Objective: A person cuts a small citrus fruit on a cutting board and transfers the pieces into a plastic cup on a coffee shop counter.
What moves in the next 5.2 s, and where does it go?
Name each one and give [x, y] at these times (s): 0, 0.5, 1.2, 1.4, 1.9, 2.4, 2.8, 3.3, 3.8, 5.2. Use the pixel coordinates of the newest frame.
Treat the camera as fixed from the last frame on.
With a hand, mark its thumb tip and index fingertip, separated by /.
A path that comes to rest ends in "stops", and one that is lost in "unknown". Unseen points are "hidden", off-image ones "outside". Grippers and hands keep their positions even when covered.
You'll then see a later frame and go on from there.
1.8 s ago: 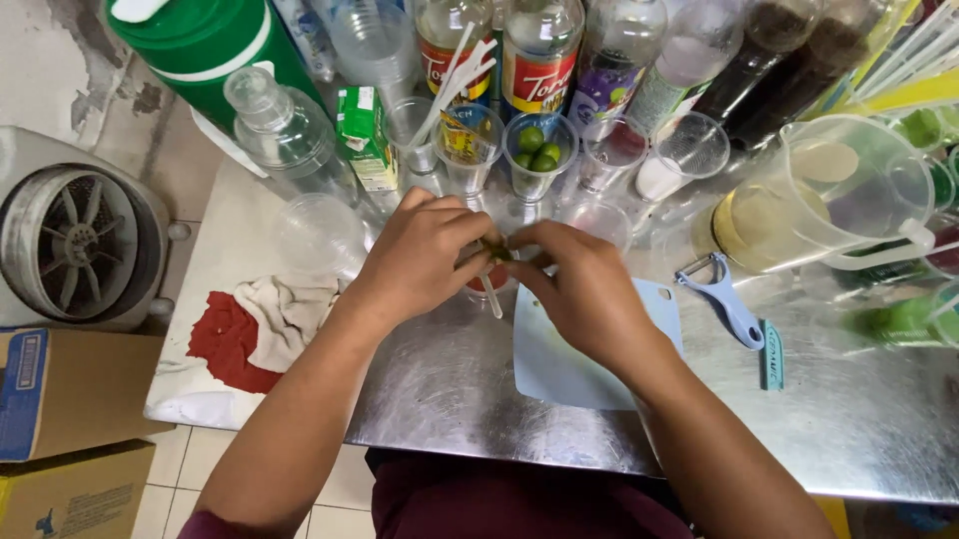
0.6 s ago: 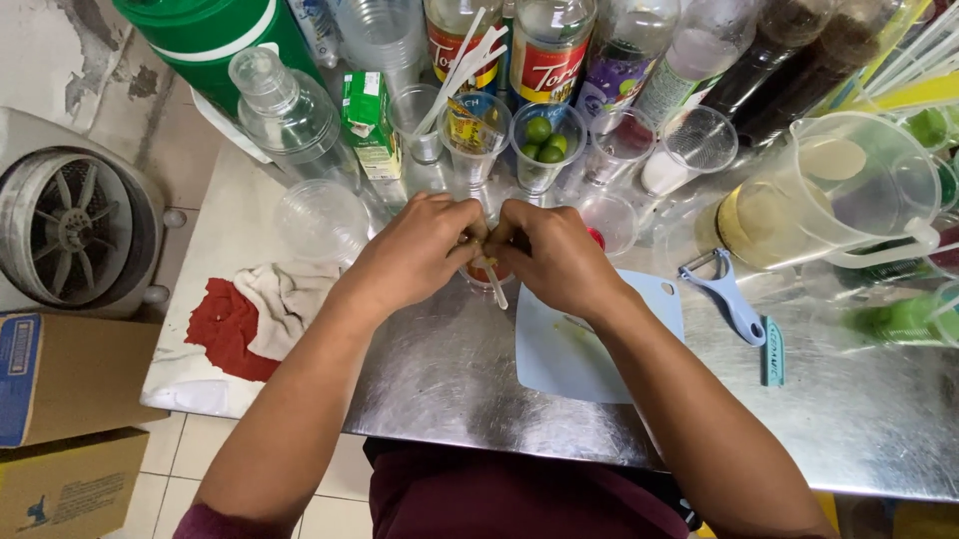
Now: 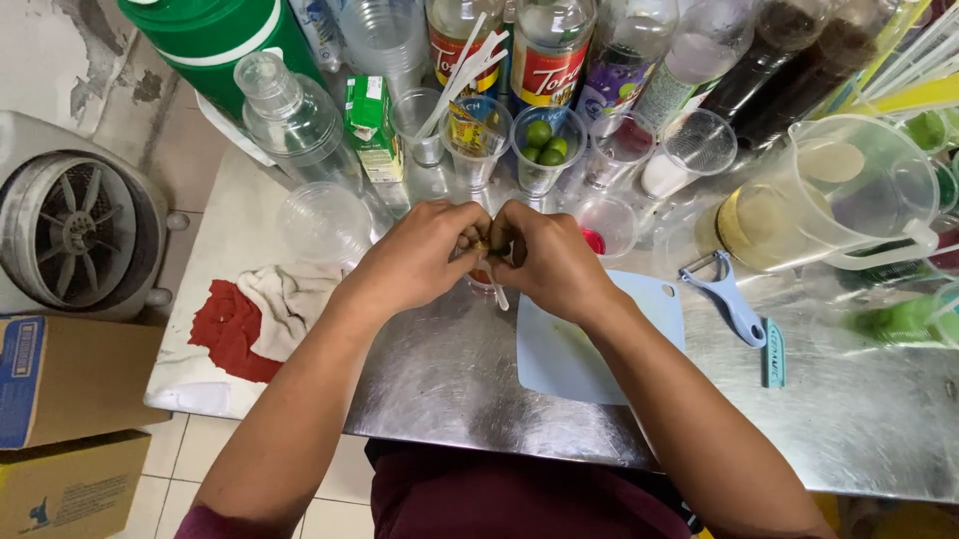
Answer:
small green citrus fruit: [490, 247] [497, 246] [488, 245] [492, 241] [490, 234] [498, 227] [510, 223] [498, 226] [520, 210] [639, 323]
left hand: [475, 257]/[485, 242] [487, 253]/[490, 241] [485, 252]/[484, 242] [481, 250]/[487, 235] [485, 262]/[483, 211] [482, 258]/[484, 210] [488, 264]/[494, 214] [494, 248]/[488, 241] [487, 249]/[484, 248] [625, 334]/[643, 316]
right hand: [494, 271]/[499, 246] [491, 272]/[502, 235] [504, 260]/[496, 231] [500, 259]/[496, 228] [495, 245]/[498, 228] [499, 239]/[508, 226] [514, 235]/[521, 220] [503, 240]/[513, 225] [526, 223]/[534, 212] [637, 333]/[657, 309]

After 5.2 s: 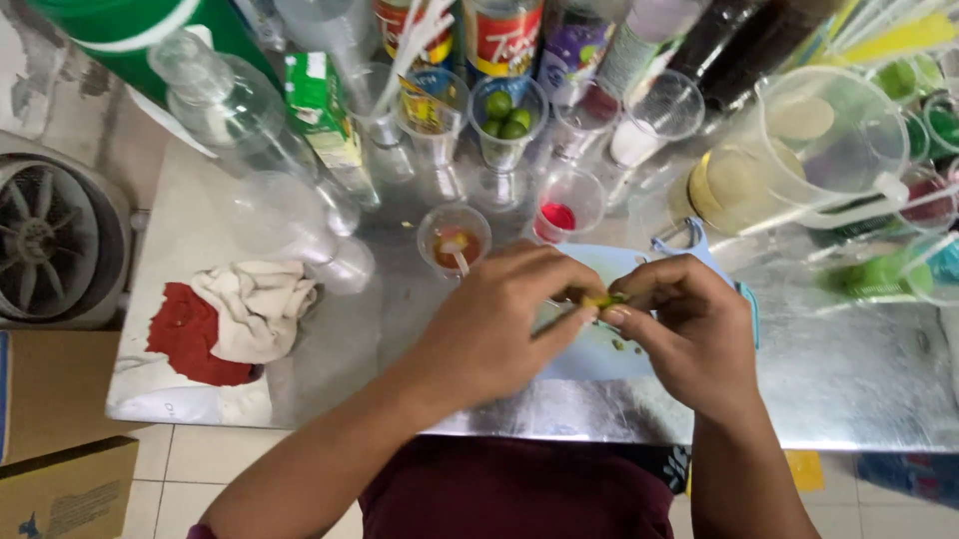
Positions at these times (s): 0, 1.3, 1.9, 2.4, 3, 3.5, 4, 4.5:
small green citrus fruit: [602, 302] [574, 338] [559, 328] [548, 328] [552, 325] [551, 320] [545, 320] [530, 323]
left hand: [586, 315]/[604, 296] [574, 358]/[563, 331] [556, 342]/[550, 321] [538, 338]/[544, 317] [538, 343]/[549, 333] [541, 353]/[548, 331] [534, 366]/[542, 336] [531, 366]/[532, 351]
right hand: [603, 312]/[622, 286] [576, 352]/[580, 325] [573, 342]/[572, 327] [561, 341]/[560, 331] [572, 337]/[569, 330] [604, 323]/[616, 307] [587, 323]/[597, 303] [539, 322]/[545, 312]

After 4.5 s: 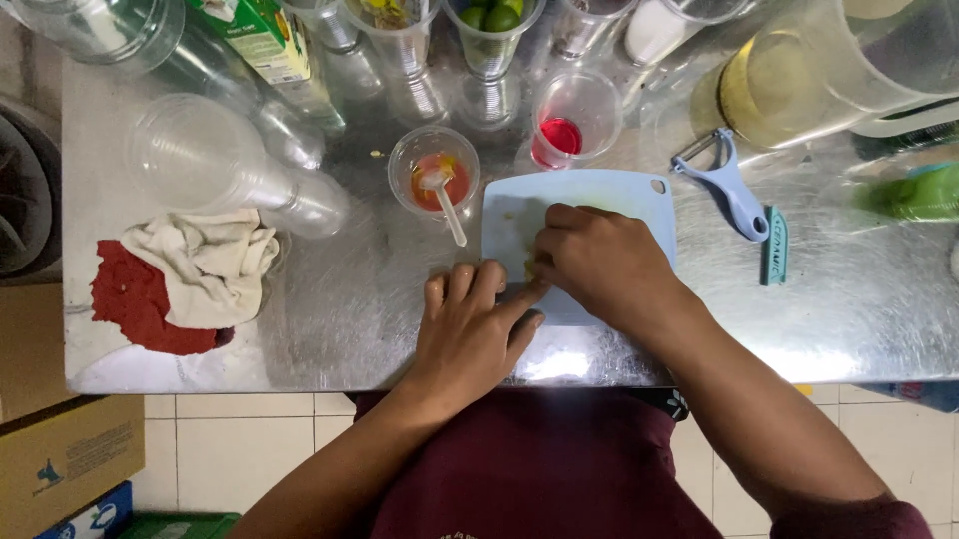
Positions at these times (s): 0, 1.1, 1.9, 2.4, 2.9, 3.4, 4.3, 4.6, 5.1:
small green citrus fruit: [532, 268] hidden hidden [563, 296] [565, 291] [567, 276] [566, 277] [566, 276] [614, 255]
left hand: [534, 318]/[534, 300] [541, 285]/[539, 267] [542, 289]/[548, 282] [553, 292]/[561, 297] [564, 296]/[556, 281] [550, 273]/[569, 260] [555, 283]/[559, 272] [554, 276]/[553, 282] [544, 241]/[556, 227]
right hand: [541, 267]/[548, 255] [557, 274]/[559, 273] [557, 279]/[577, 283] [568, 281]/[574, 310] [575, 279]/[587, 296] [563, 280]/[615, 250] [563, 286]/[597, 252] [565, 284]/[596, 258] [615, 264]/[650, 247]

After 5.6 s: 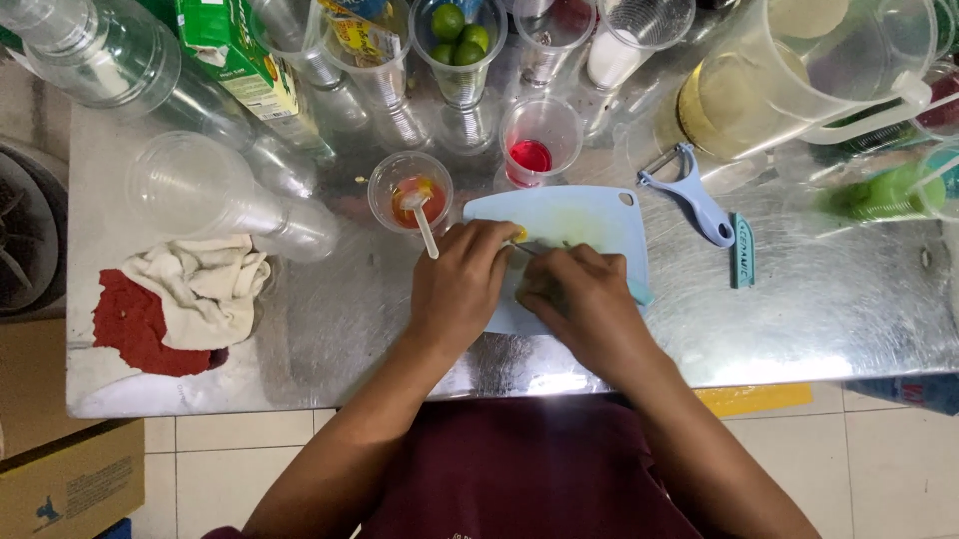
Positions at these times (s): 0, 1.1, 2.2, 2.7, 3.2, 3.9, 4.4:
paring knife with teal handle: [577, 266] [577, 266] [603, 261] [609, 273] [581, 283] [567, 277] [560, 281]
left hand: [506, 250]/[516, 232] [527, 328]/[531, 297] [511, 288]/[528, 288] [522, 290]/[533, 291] [521, 308]/[540, 294] [530, 309]/[538, 295] [529, 311]/[533, 299]
right hand: [530, 304]/[536, 276] [579, 299]/[578, 284] [628, 294]/[612, 267] [629, 313]/[621, 287] [590, 321]/[585, 306] [579, 324]/[578, 323] [579, 330]/[573, 327]

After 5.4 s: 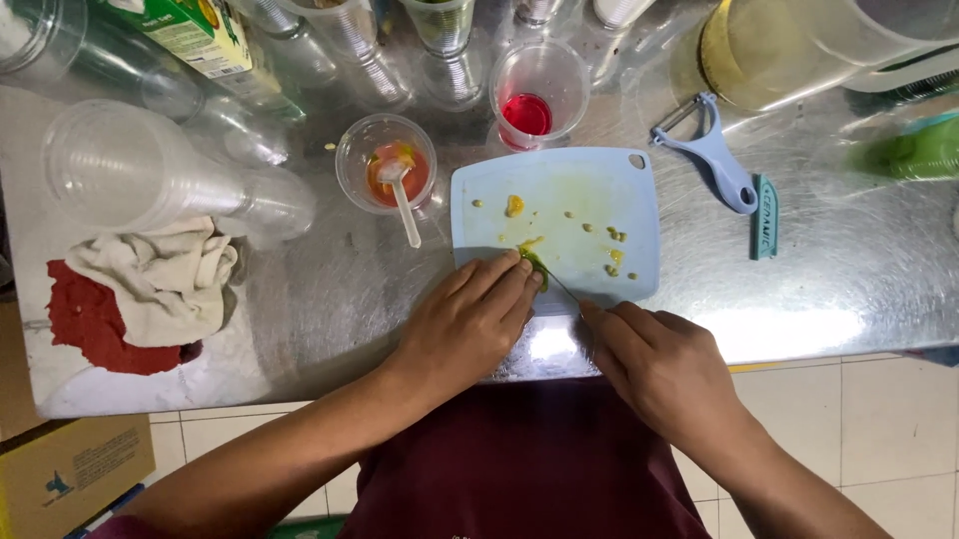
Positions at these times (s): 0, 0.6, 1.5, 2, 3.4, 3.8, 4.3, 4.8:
paring knife with teal handle: [578, 302] [581, 304] [606, 301] [612, 287] [578, 318] stops
right hand: [599, 328]/[591, 322] [597, 333]/[591, 317] [629, 322]/[629, 321] [626, 308]/[618, 293] [587, 342]/[584, 318] [582, 347]/[582, 322] stops

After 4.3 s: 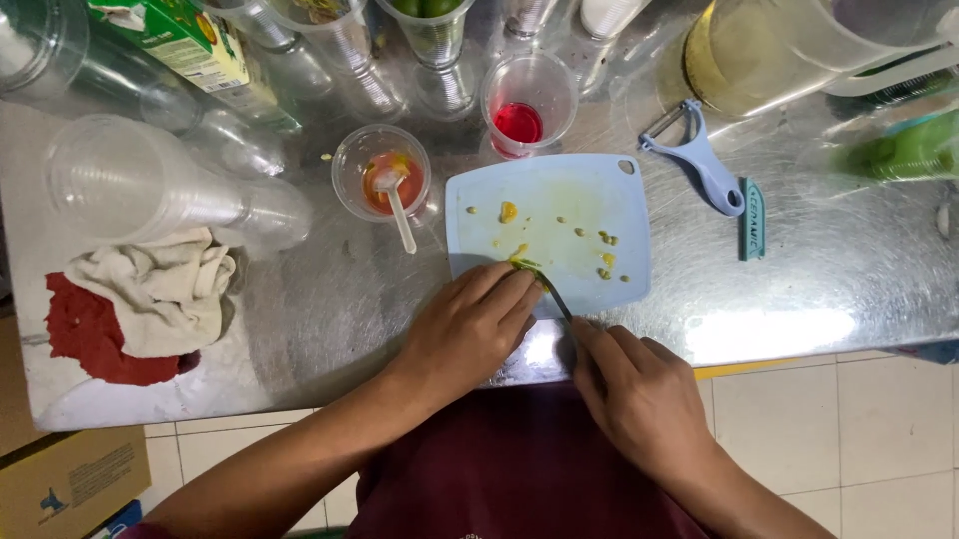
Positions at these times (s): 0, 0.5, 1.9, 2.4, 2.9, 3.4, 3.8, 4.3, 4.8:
paring knife with teal handle: [571, 320] [569, 319] [582, 333] [595, 340] [579, 339] [607, 329] [623, 310] [620, 302] [624, 300]
left hand: [534, 295]/[536, 287] [531, 297]/[536, 288] [527, 306]/[538, 286] [525, 300]/[538, 291] [528, 299]/[539, 287] [522, 307]/[529, 293] [503, 287]/[518, 263] [499, 296]/[504, 275] [512, 289]/[520, 278]
right hand: [577, 351]/[576, 325] [576, 352]/[575, 327] [596, 367]/[589, 342] [604, 362]/[599, 333] [589, 362]/[581, 333] [619, 360]/[614, 335] [647, 325]/[635, 311] [640, 317]/[631, 304] [639, 310]/[629, 295]

